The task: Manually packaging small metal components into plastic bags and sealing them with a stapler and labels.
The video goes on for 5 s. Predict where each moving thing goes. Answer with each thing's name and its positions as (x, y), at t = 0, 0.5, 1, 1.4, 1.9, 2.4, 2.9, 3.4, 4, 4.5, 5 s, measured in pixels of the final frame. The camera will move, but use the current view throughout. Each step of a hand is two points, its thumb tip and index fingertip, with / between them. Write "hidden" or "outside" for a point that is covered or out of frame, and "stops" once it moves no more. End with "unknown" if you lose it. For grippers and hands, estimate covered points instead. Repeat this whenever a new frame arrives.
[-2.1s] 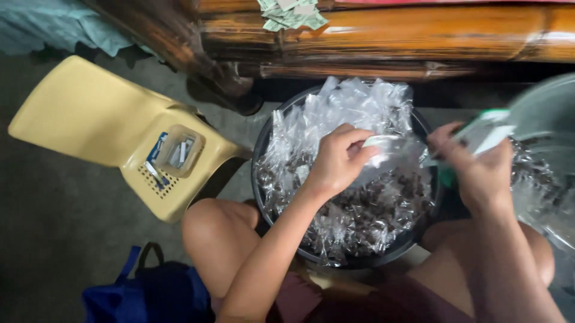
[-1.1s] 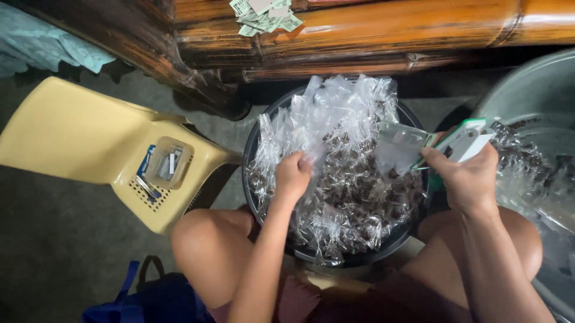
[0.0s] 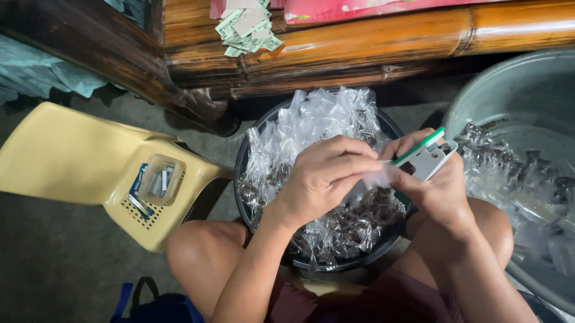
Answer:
green and white stapler: (422, 159) (435, 138) (395, 125) (400, 126) (429, 130) (405, 153) (378, 166) (399, 160) (383, 164) (388, 170) (367, 179)
labeled bunch of filled plastic bags: (376, 179) (366, 174) (362, 177) (365, 177) (362, 173) (363, 165) (354, 169) (358, 162) (352, 173) (352, 175) (377, 185)
small filled clear plastic bag: (376, 178) (366, 176) (362, 183) (364, 182) (361, 180) (363, 172) (354, 169) (354, 151) (352, 169) (351, 167) (375, 184)
left hand: (368, 175)/(382, 167) (359, 158)/(357, 146) (371, 167)/(361, 155) (368, 166)/(360, 165) (349, 164)/(336, 160) (359, 162)/(339, 157) (338, 171)/(339, 163) (366, 177)/(325, 126) (345, 171)/(345, 155) (318, 146)/(303, 125) (371, 198)/(372, 169)
right hand: (389, 180)/(401, 156) (402, 136)/(415, 136) (385, 103)/(390, 132) (385, 112)/(388, 133) (407, 113)/(408, 126) (374, 159)/(389, 152) (365, 173)/(375, 158) (368, 170)/(381, 167) (367, 180)/(376, 165) (365, 184)/(374, 171) (369, 198)/(370, 166)

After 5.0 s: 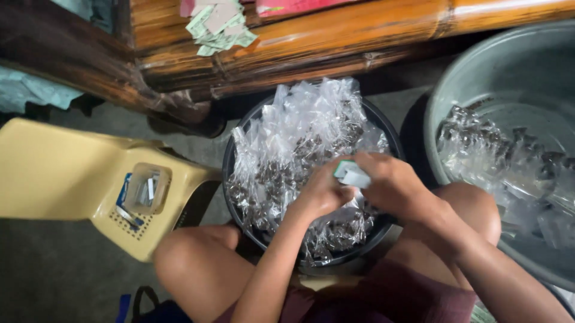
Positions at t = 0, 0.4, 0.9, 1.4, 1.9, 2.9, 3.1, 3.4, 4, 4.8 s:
green and white stapler: (351, 174) (423, 134) (472, 154) (503, 167) (521, 92) (406, 120) (413, 113) (413, 107) (456, 100) (452, 100)
labeled bunch of filled plastic bags: (362, 179) (382, 186) (551, 74) (495, 152) (495, 149) (496, 143) stops
small filled clear plastic bag: (360, 179) (381, 191) (546, 77) (496, 146) hidden hidden hidden hidden hidden hidden
pale green printed paper label: hidden hidden hidden hidden hidden hidden hidden (379, 108) (402, 98) (396, 95)
left hand: (357, 193)/(357, 163) (369, 224)/(358, 214) (333, 219)/(334, 207) (329, 221)/(332, 209) (327, 203)/(329, 189) (222, 25)/(211, 6) (223, 3)/(215, 7) (363, 114)/(355, 125) (324, 111)/(323, 114) (323, 117)/(322, 116)
right hand: (355, 193)/(354, 160) (409, 159)/(419, 136) outside (498, 180)/(507, 165) (478, 106)/(490, 90) (381, 136)/(388, 120) (386, 129)/(392, 114) (383, 127)/(386, 101) (425, 110)/(437, 93) (419, 106)/(432, 95)

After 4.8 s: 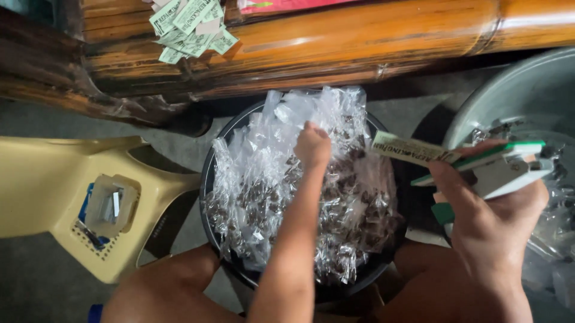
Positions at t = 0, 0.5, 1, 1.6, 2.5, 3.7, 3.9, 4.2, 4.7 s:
green and white stapler: (490, 172) (372, 167) (403, 202) (427, 190) (428, 170) (447, 169) (445, 166) (433, 168) (412, 164)
pale green printed paper label: (411, 150) (341, 175) (324, 205) (322, 237) (354, 199) (380, 176) (378, 172) (369, 173) (351, 171)
small filled clear plastic bag: (310, 117) (315, 144) (329, 206) (334, 270) (355, 222) (359, 188) (363, 188) (352, 192) (354, 186)
small filled clear plastic bag: hidden hidden hidden hidden hidden (278, 134) (270, 134) (267, 135) (277, 153)
left hand: (320, 135)/(319, 133) (320, 163)/(320, 161) (334, 279)/(290, 193) (325, 243)/(311, 226) (350, 206)/(355, 189) (277, 152)/(278, 146) (269, 148)/(268, 148) (273, 152)/(269, 147) (270, 156)/(275, 157)
right hand: (442, 171)/(461, 159) (355, 184)/(371, 165) (354, 223)/(375, 196) (434, 186)/(426, 149) (403, 172)/(405, 158) (410, 176)/(425, 159) (407, 177)/(423, 159) (397, 176)/(412, 161) (374, 174)/(392, 161)

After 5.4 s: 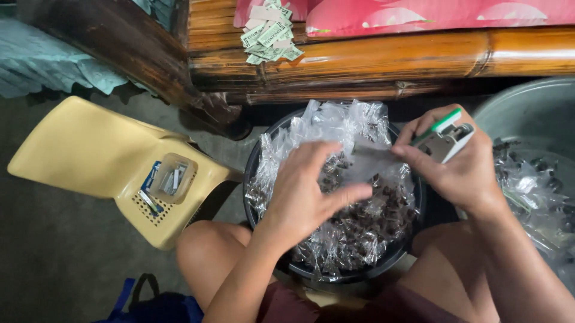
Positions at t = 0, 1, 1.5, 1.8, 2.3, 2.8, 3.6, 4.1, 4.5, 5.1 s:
green and white stapler: (442, 139) (432, 130) (432, 138) (439, 141) (437, 141) (407, 148) (403, 156) (421, 163) (420, 157) (414, 133)
pale green printed paper label: (373, 150) (383, 172) (373, 161) (397, 138) (396, 134) (364, 148) (364, 163) (369, 163) (374, 162) (371, 166)
small filled clear plastic bag: (370, 166) (385, 187) (374, 177) (387, 157) (383, 148) (363, 157) (371, 151) (377, 185) (367, 184) (376, 181)
small filled clear plastic bag: (364, 168) (384, 187) (374, 178) (387, 158) (384, 148) (363, 157) (371, 151) (377, 185) (367, 184) (376, 181)
small filled clear plastic bag: hidden hidden hidden hidden (293, 147) (325, 117) (371, 142) (377, 185) (367, 184) (376, 181)
left hand: (369, 195)/(342, 149) (384, 170)/(382, 163) (358, 173)/(361, 163) (362, 133)/(363, 117) (292, 158)/(291, 158) (332, 136)/(320, 128) (369, 186)/(353, 139) (375, 175)/(378, 172) (363, 167)/(370, 161) (377, 169)/(371, 161)
right hand: (399, 153)/(421, 134) (430, 114)/(415, 121) (414, 134)/(416, 133) (415, 149)/(427, 133) (413, 149)/(425, 136) (382, 158)/(396, 145) (379, 166)/(390, 149) (393, 183)/(403, 158) (383, 163)/(404, 151) (404, 110)/(407, 134)

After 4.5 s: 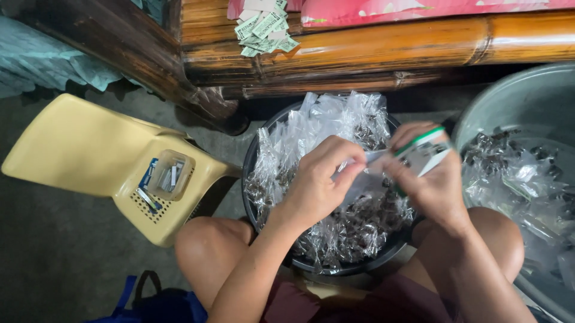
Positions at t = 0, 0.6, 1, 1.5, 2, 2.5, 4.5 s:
green and white stapler: (420, 153) (414, 128) (402, 131) (408, 158) (391, 171) (384, 162) hidden
pale green printed paper label: (373, 159) (370, 163) (367, 167) (366, 157) (360, 169) (352, 152) hidden
small filled clear plastic bag: (367, 181) (376, 178) (377, 183) (363, 173) (367, 173) (354, 149) outside
small filled clear plastic bag: (367, 181) (376, 178) (377, 183) (363, 173) (367, 173) (354, 149) outside
small filled clear plastic bag: (367, 181) (376, 178) (377, 183) (363, 173) (367, 173) (354, 149) outside
left hand: (362, 163)/(369, 158) (376, 166)/(370, 158) (376, 170)/(373, 163) (357, 160)/(342, 150) (357, 174)/(351, 170) (345, 161)/(338, 152) (322, 184)/(323, 174)
right hand: (382, 160)/(404, 147) (404, 104)/(407, 129) (391, 110)/(396, 136) (375, 172)/(394, 165) (370, 177)/(383, 160) (355, 174)/(374, 163) (560, 214)/(567, 205)

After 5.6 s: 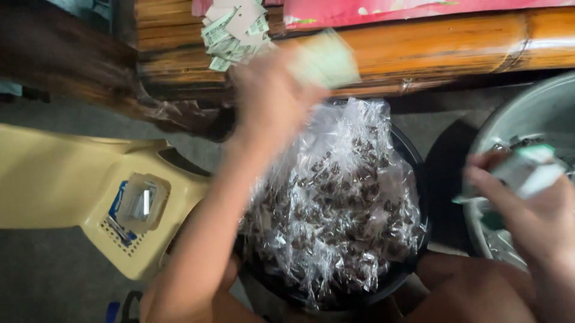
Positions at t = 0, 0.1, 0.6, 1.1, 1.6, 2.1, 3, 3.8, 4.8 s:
green and white stapler: (517, 175) (469, 162) (467, 145) (469, 147) (421, 174) (470, 259) (422, 183) (464, 161) (404, 174)
pale green printed paper label: (325, 61) (384, 139) (410, 139) (409, 140) (382, 169) (377, 190) (369, 231) (405, 157) (356, 172)
small filled clear plastic bag: hidden hidden (304, 106) (321, 116) (370, 158) (390, 279) (382, 249) (385, 177) (354, 179)
left hand: (315, 88)/(304, 66) (355, 142)/(364, 134) (317, 103)/(296, 115) (326, 128)/(328, 124) (368, 191)/(354, 188) (376, 278)/(399, 286) (388, 228)/(381, 225) (349, 148)/(355, 123) (302, 150)/(290, 155)
right hand: (473, 177)/(480, 161) (433, 178)/(440, 156) (428, 155)/(448, 139) (433, 153)/(446, 140) (390, 179)/(411, 166) (407, 266)/(437, 254) (416, 163)/(402, 184) (425, 174)/(441, 156) (379, 182)/(398, 172)

